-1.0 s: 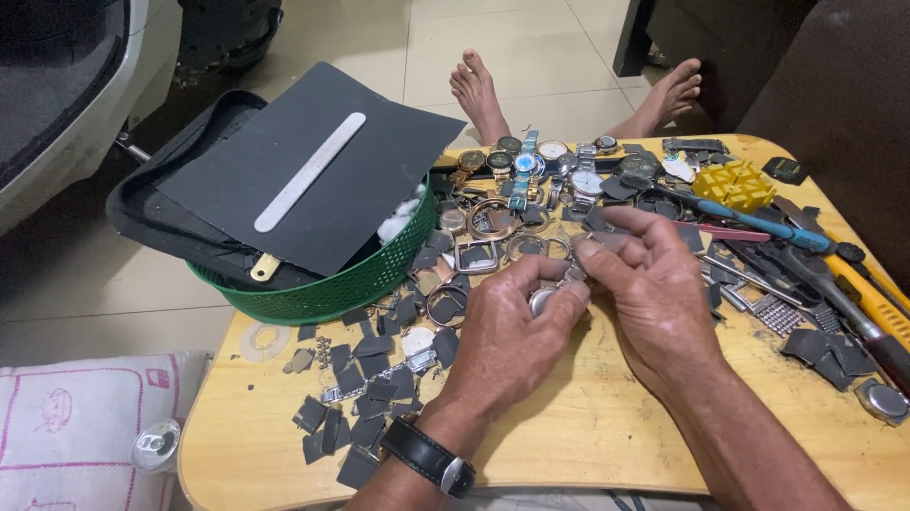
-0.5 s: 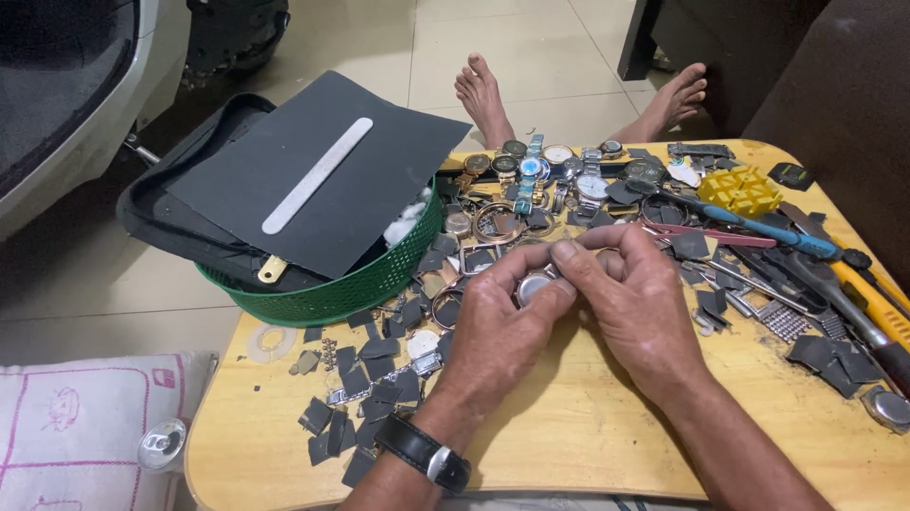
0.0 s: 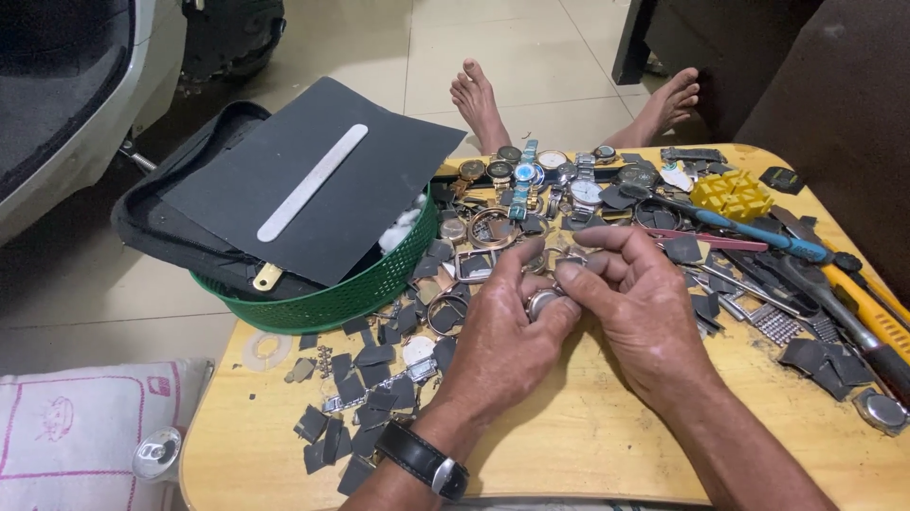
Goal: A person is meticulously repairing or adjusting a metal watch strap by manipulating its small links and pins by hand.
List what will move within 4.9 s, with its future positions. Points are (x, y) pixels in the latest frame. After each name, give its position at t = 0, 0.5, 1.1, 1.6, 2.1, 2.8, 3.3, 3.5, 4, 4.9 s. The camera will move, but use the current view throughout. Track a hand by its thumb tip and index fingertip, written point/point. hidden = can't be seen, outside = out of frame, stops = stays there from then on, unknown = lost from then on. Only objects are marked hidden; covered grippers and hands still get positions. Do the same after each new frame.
metal wristwatch with link strap: (545, 299) (543, 303) (547, 304) (560, 311) (561, 310) (554, 309) (551, 303) (559, 308) stops
left hand: (573, 305)/(536, 237) (571, 310)/(535, 241) (579, 317)/(539, 241) (580, 325)/(567, 258) (578, 324)/(573, 268) (579, 320)/(574, 284) (541, 277)/(567, 264) (550, 278)/(574, 265) (536, 286)/(559, 255) (549, 287)/(568, 255)
right hand: (570, 276)/(579, 234) (569, 282)/(564, 242) (565, 284)/(564, 245) (575, 264)/(583, 232) (591, 255)/(597, 236) (608, 246)/(610, 232) (563, 265)/(589, 226) (581, 256)/(597, 229) (566, 271)/(580, 235) (588, 253)/(589, 238)

